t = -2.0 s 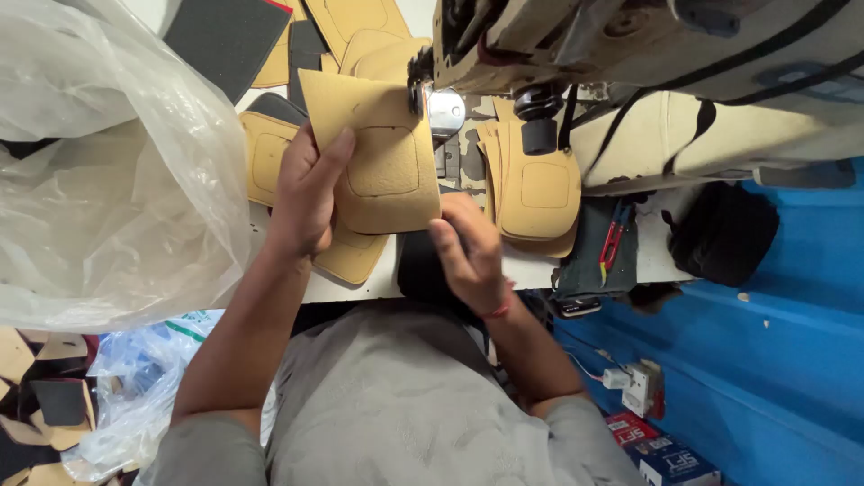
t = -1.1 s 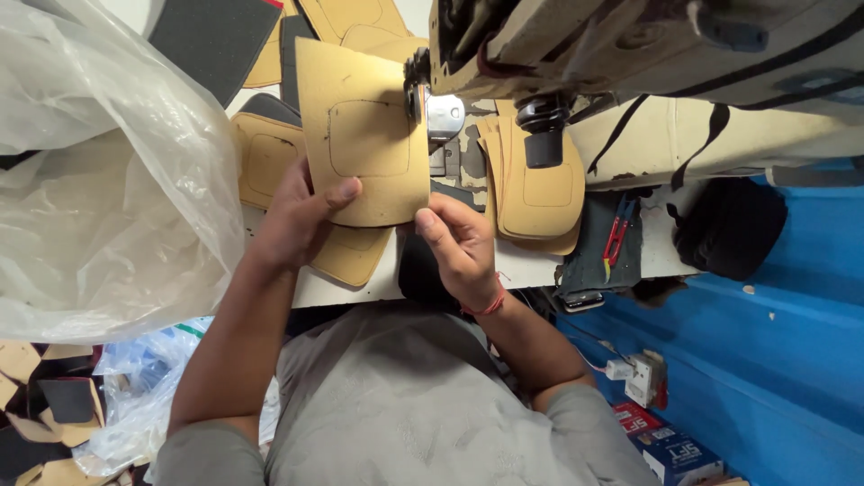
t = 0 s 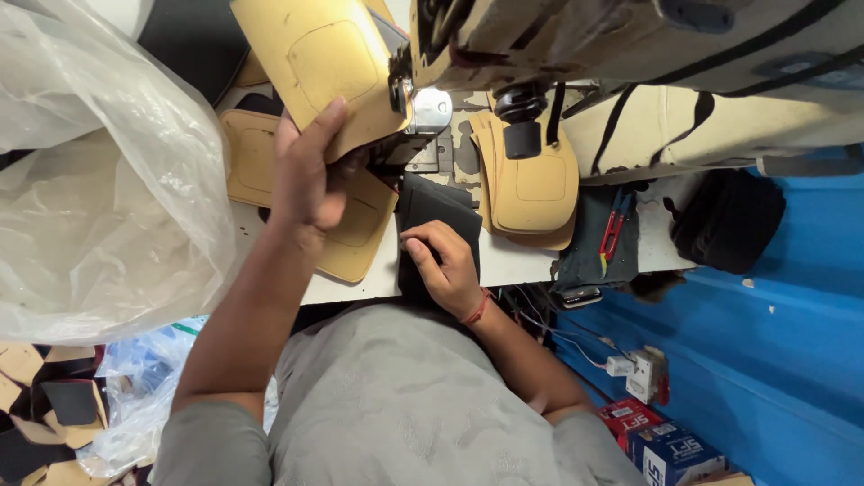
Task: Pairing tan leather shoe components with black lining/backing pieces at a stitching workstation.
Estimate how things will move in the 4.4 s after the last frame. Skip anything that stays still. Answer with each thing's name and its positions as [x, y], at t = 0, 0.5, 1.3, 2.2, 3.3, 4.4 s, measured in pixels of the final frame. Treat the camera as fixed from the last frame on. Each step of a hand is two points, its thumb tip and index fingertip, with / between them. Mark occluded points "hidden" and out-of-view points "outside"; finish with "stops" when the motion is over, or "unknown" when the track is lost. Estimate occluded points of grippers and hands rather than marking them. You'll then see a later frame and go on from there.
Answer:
tan leather piece with black lining: [328, 65] [309, 122] [320, 116] [330, 140] [352, 163] [345, 62]
left hand: [338, 103]/[333, 79] [340, 153]/[344, 145] [363, 123]/[369, 128] [333, 151]/[382, 152] [346, 174]/[311, 132] [358, 95]/[309, 36]
right hand: [411, 242]/[407, 239] [404, 246]/[403, 242] [402, 245]/[402, 239] [399, 258]/[404, 245] [401, 239]/[393, 238] [502, 177]/[503, 164]

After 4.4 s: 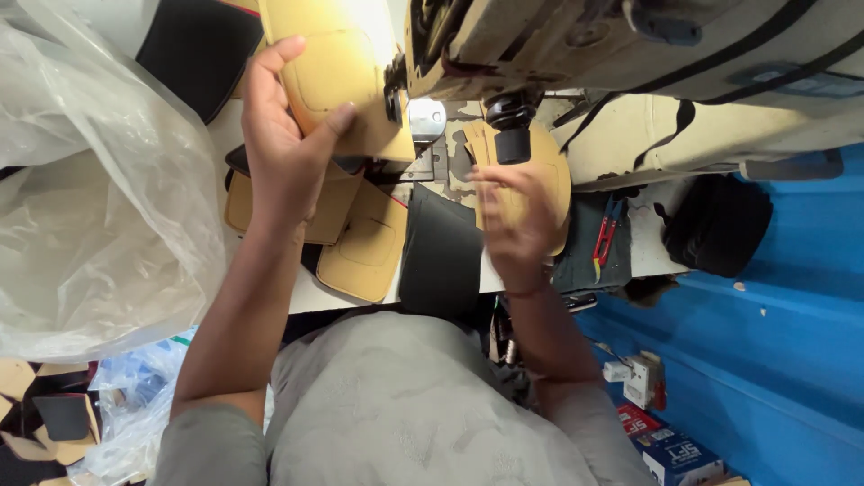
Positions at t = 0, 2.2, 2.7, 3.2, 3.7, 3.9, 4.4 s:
tan leather piece with black lining: [337, 74] [354, 53] [357, 69] stops
tan leather piece: [537, 175] [537, 175] [522, 191] [514, 193] [465, 242] [464, 216] [499, 257]
black lining piece: [441, 250] [441, 250] [439, 247] [435, 244] [364, 219] stops
tan leather piece: hidden hidden hidden hidden [399, 273] [410, 227] [417, 232]
left hand: [351, 106]/[303, 51] [327, 29]/[305, 32] [425, 266]/[411, 220] [410, 268]/[408, 256] [357, 223]/[355, 198] [357, 225]/[353, 202] [354, 231]/[358, 212]
right hand: [492, 183]/[493, 171] [680, 165]/[737, 157] [517, 210]/[563, 182] [514, 209]/[545, 187] [504, 236]/[502, 211] [493, 215]/[478, 202] [507, 257]/[489, 248]

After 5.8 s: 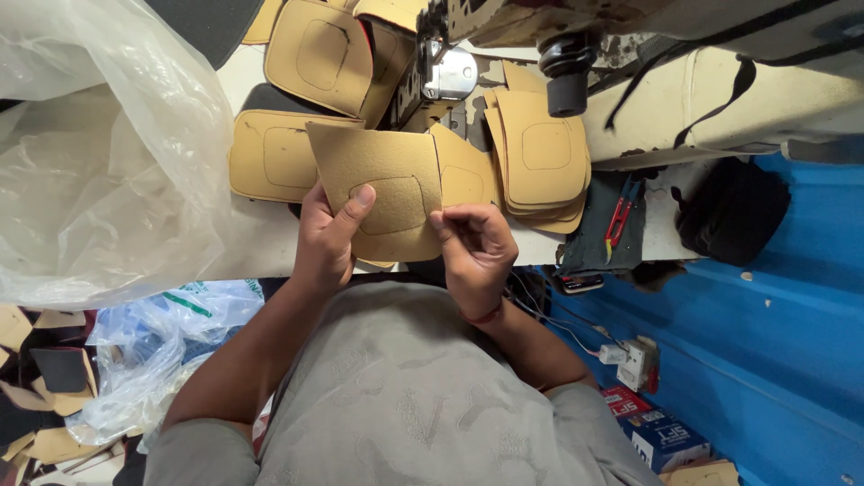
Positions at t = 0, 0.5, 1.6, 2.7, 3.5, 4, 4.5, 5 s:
tan leather piece: [385, 197] [383, 187] [374, 116] [369, 111] [362, 36] [353, 6] [338, 71] [337, 91]
left hand: [366, 191]/[374, 169] [364, 176]/[369, 165] [360, 101]/[364, 79] [353, 150]/[363, 118] [356, 68]/[361, 48] [361, 41]/[359, 24] [346, 89]/[362, 84] [379, 115]/[383, 123]
right hand: [437, 220]/[449, 214] [438, 206]/[450, 194] [732, 150]/[795, 139] [429, 188]/[411, 195] [431, 122]/[411, 134] [406, 198]/[395, 200] [413, 208]/[404, 208] [411, 210]/[403, 208]

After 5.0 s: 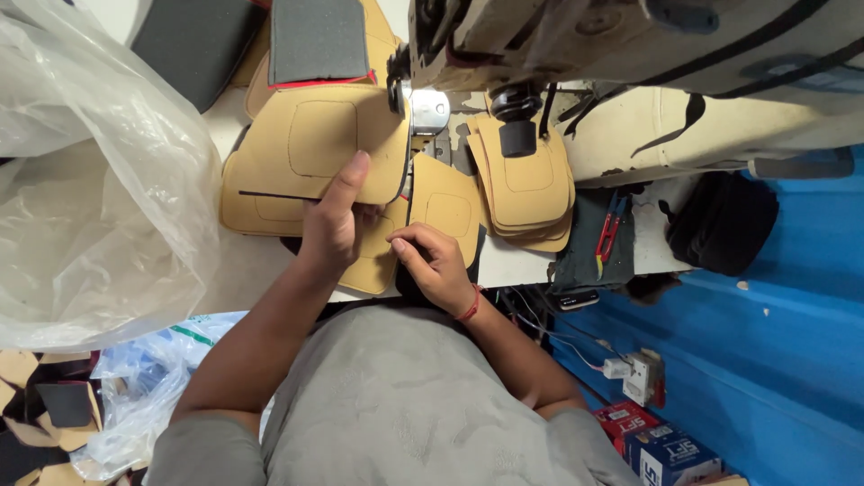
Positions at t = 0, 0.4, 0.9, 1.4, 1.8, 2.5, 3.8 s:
tan leather piece: [321, 140] [319, 131] [328, 114] [346, 149] [351, 140] [357, 167] [341, 39]
left hand: [361, 160]/[366, 167] [373, 139]/[368, 123] [337, 132]/[362, 137] [362, 159]/[398, 183] [353, 218]/[326, 198] [355, 206]/[330, 168] [343, 76]/[317, 23]
right hand: [398, 244]/[391, 242] [395, 248]/[389, 245] [394, 250]/[389, 245] [400, 258]/[396, 248] [403, 253]/[396, 238] [418, 241]/[403, 247] [710, 176]/[774, 167]

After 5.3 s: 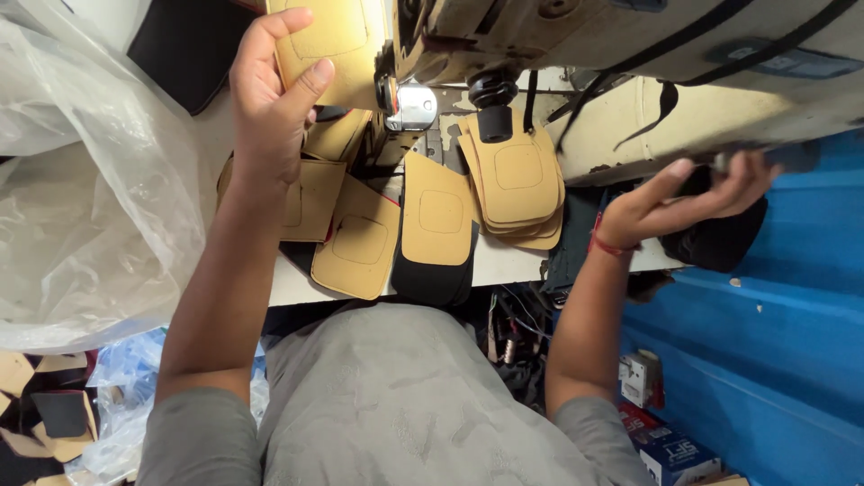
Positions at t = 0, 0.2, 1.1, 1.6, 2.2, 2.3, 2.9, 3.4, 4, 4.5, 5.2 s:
tan leather piece: [331, 38] [320, 43] [350, 208] stops
tan leather piece: [437, 209] [437, 209] [438, 211] [436, 219] [440, 218] [433, 214] [396, 204] [281, 167] [387, 188] [359, 247] [392, 236]
black lining piece: [432, 279] [432, 279] [432, 279] [432, 279] [423, 287] [423, 283] [425, 244] [440, 238] [373, 250] [505, 230] [394, 183]
tan leather piece: [517, 166] [517, 166] [499, 172] [491, 179] stops
left hand: [329, 64]/[309, 18] [333, 78]/[291, 26] [430, 242]/[407, 185] [437, 235]/[405, 176] [433, 221]/[422, 175] [422, 214]/[403, 172] [336, 218]/[335, 193] [267, 165]/[251, 137] [332, 222]/[346, 195] [320, 207]/[343, 185] [348, 213]/[358, 208]
right hand: [689, 168]/[739, 154] [678, 163]/[729, 150] [503, 203]/[539, 180] [513, 195]/[536, 173] [444, 254]/[470, 225] [443, 257]/[474, 222] [441, 261]/[454, 240] [471, 257]/[467, 232] [421, 260]/[433, 242] [519, 241]/[534, 238] [428, 264]/[428, 257]

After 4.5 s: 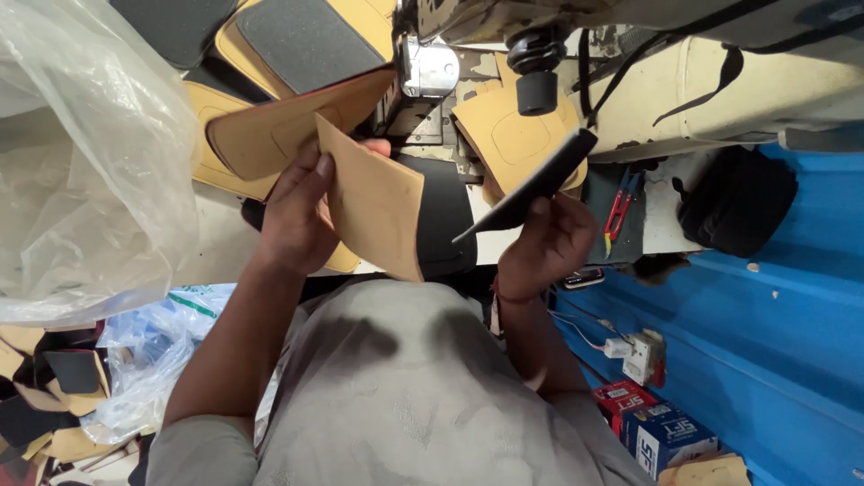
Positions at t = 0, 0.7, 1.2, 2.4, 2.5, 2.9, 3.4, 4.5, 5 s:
tan leather piece: [371, 200] [406, 190] [412, 204] [388, 184] [380, 171] [349, 137] [341, 113] [348, 111] [345, 91]
black lining piece: [529, 186] [410, 130] [398, 135] hidden hidden hidden hidden hidden hidden
left hand: [327, 157]/[353, 133] [357, 165]/[367, 161] [366, 190]/[383, 159] [356, 164]/[353, 132] [349, 153]/[342, 124] [318, 103]/[308, 69] [303, 70]/[297, 35] [344, 158]/[347, 130] [340, 145]/[346, 99]
right hand: [540, 203]/[557, 199] [443, 223]/[443, 217] [454, 222]/[453, 214] [445, 192]/[442, 177] [440, 182]/[431, 186] [414, 146]/[403, 158] [754, 131]/[785, 117] [416, 188]/[397, 190] [412, 176]/[394, 190]

